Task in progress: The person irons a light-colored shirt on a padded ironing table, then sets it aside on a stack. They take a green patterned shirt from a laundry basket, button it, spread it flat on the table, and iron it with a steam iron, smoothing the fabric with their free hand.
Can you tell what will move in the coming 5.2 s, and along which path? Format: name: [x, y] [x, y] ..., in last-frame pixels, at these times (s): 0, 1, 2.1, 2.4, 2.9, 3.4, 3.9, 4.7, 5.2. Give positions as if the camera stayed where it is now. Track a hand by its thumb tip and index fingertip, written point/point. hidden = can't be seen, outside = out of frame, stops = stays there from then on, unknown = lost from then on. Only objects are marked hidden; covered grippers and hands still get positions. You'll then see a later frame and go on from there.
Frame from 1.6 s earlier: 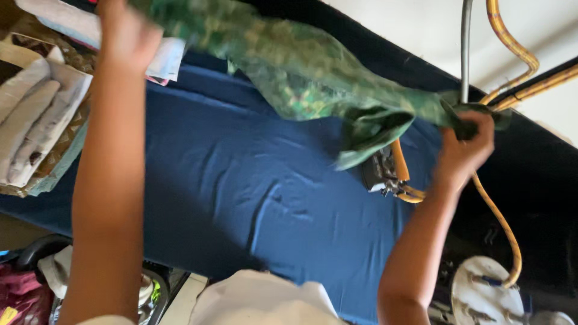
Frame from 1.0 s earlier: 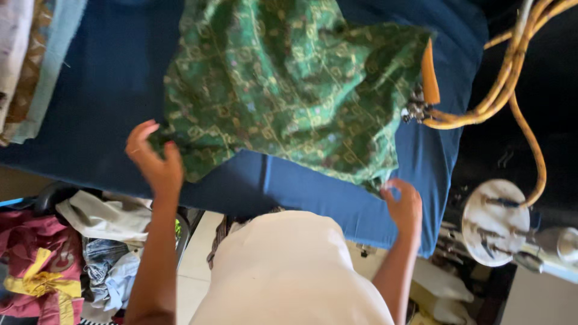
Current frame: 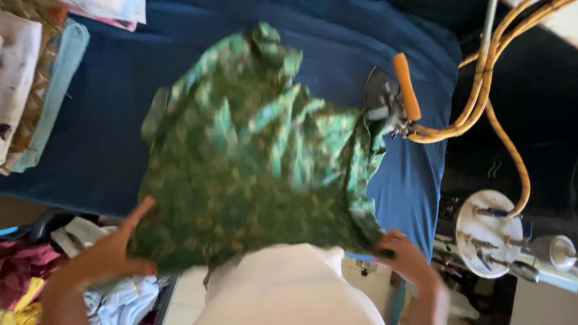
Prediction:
green patterned shirt: [253, 167] outside [253, 124] [246, 141] [252, 157] [254, 167] [254, 168] [255, 154] [252, 150]
left hand: [164, 266]/[162, 198] [69, 22]/outside [144, 213]/[146, 204] [140, 250]/[144, 249] [144, 258]/[138, 262] [130, 266]/[119, 272] [144, 219]/[134, 211] [145, 155]/[125, 155] [152, 199]/[121, 193]
right hand: [378, 267]/[376, 248] [502, 103]/[501, 93] [372, 212]/[361, 202] [386, 236]/[371, 227] [371, 244]/[360, 234] [368, 252]/[357, 245] [298, 250]/[310, 223] [351, 198]/[367, 190] [352, 203]/[366, 193]

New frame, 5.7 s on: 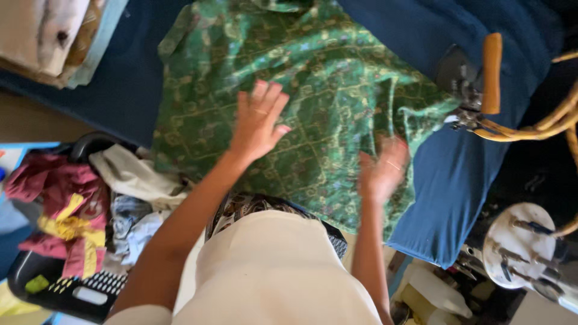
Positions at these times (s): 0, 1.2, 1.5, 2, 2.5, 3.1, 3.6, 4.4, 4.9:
green patterned shirt: [303, 113] [300, 113] [294, 120] [295, 117] [298, 109] [297, 93] [298, 87] [296, 112] [289, 103]
left hand: [280, 130]/[277, 98] [306, 110]/[310, 83] [309, 101]/[312, 78] outside outside outside [275, 19]/outside [186, 106]/[158, 99] [162, 101]/[145, 96]
right hand: [361, 159]/[381, 142] [418, 110]/[428, 102] [443, 99]/[446, 94] [376, 99]/[378, 88] [379, 76]/[384, 68] outside [358, 52]/[380, 26] [385, 196]/[403, 202] [392, 214]/[419, 205]

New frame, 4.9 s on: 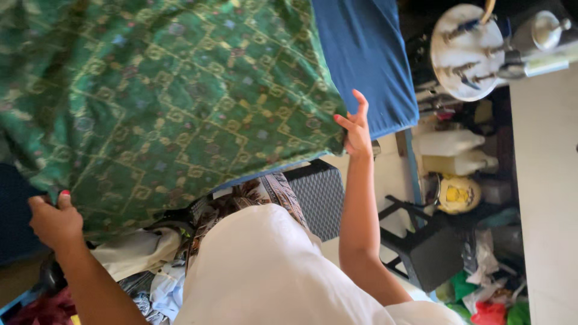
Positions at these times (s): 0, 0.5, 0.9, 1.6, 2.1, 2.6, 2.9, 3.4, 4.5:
green patterned shirt: [163, 99] [166, 91] [167, 92] [149, 94] [145, 94] [152, 96] [154, 89] [160, 87] [159, 97]
left hand: [65, 190]/[45, 198] [75, 195]/[37, 203] [94, 210]/[52, 217] [257, 87]/[253, 80] [297, 91]/[281, 69] [285, 83]/[276, 85] [290, 1]/outside outside [318, 31]/[311, 10]
right hand: [333, 117]/[350, 90] [330, 123]/[353, 109] [335, 149]/[352, 133] [289, 103]/[297, 82] [328, 100]/[331, 95] [291, 24]/[303, 24] [298, 27]/[310, 31] [313, 73]/[330, 50] [319, 117]/[332, 118]

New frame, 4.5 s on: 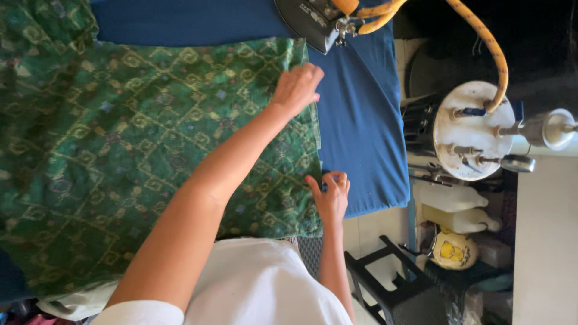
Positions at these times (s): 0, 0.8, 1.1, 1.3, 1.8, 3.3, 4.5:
green patterned shirt: [149, 149] [160, 142] [159, 141] [159, 146] [154, 155] [169, 149] [164, 145]
steam iron with wooden handle: [318, 20] [318, 20] [318, 20] [318, 20] outside [233, 109] [66, 16]
left hand: [321, 93]/[315, 73] [307, 47]/[303, 53] [320, 80]/[320, 70] [296, 128]/[296, 114] [277, 126]/[253, 95] [80, 155]/[41, 138] [28, 81]/[22, 92]
right hand: [310, 180]/[324, 182] [326, 200]/[330, 207] [312, 211]/[324, 212] [324, 217]/[335, 223] [315, 7]/outside [251, 93]/[244, 73] outside

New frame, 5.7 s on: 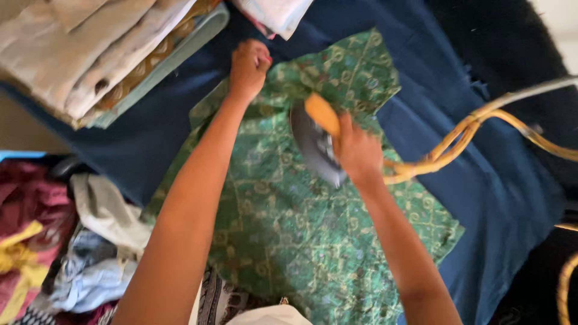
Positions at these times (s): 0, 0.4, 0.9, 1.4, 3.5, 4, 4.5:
green patterned shirt: [294, 194] [298, 190] [298, 190] [298, 190] [329, 215] [324, 219] [319, 224]
steam iron with wooden handle: [321, 140] [305, 85] [404, 224] [385, 225] [239, 204] [297, 277] [389, 293]
left hand: [269, 61]/[263, 53] [258, 148]/[249, 116] [228, 140]/[220, 110] [215, 130]/[200, 102] [185, 137]/[162, 136] unknown
right hand: [335, 137]/[344, 117] [314, 69]/[318, 44] [422, 227]/[424, 208] [411, 227]/[409, 210] [241, 189]/[247, 173] [318, 280]/[321, 254] [408, 298]/[426, 296]

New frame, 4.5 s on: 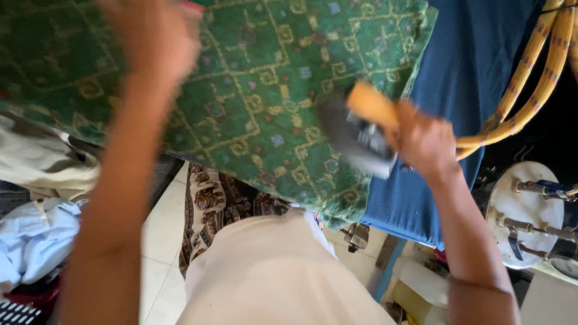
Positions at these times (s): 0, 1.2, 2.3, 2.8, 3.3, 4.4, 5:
steam iron with wooden handle: [363, 129] [384, 8] outside [331, 40] outside outside outside
right hand: [385, 124]/[403, 110] outside outside [349, 25]/outside outside outside outside

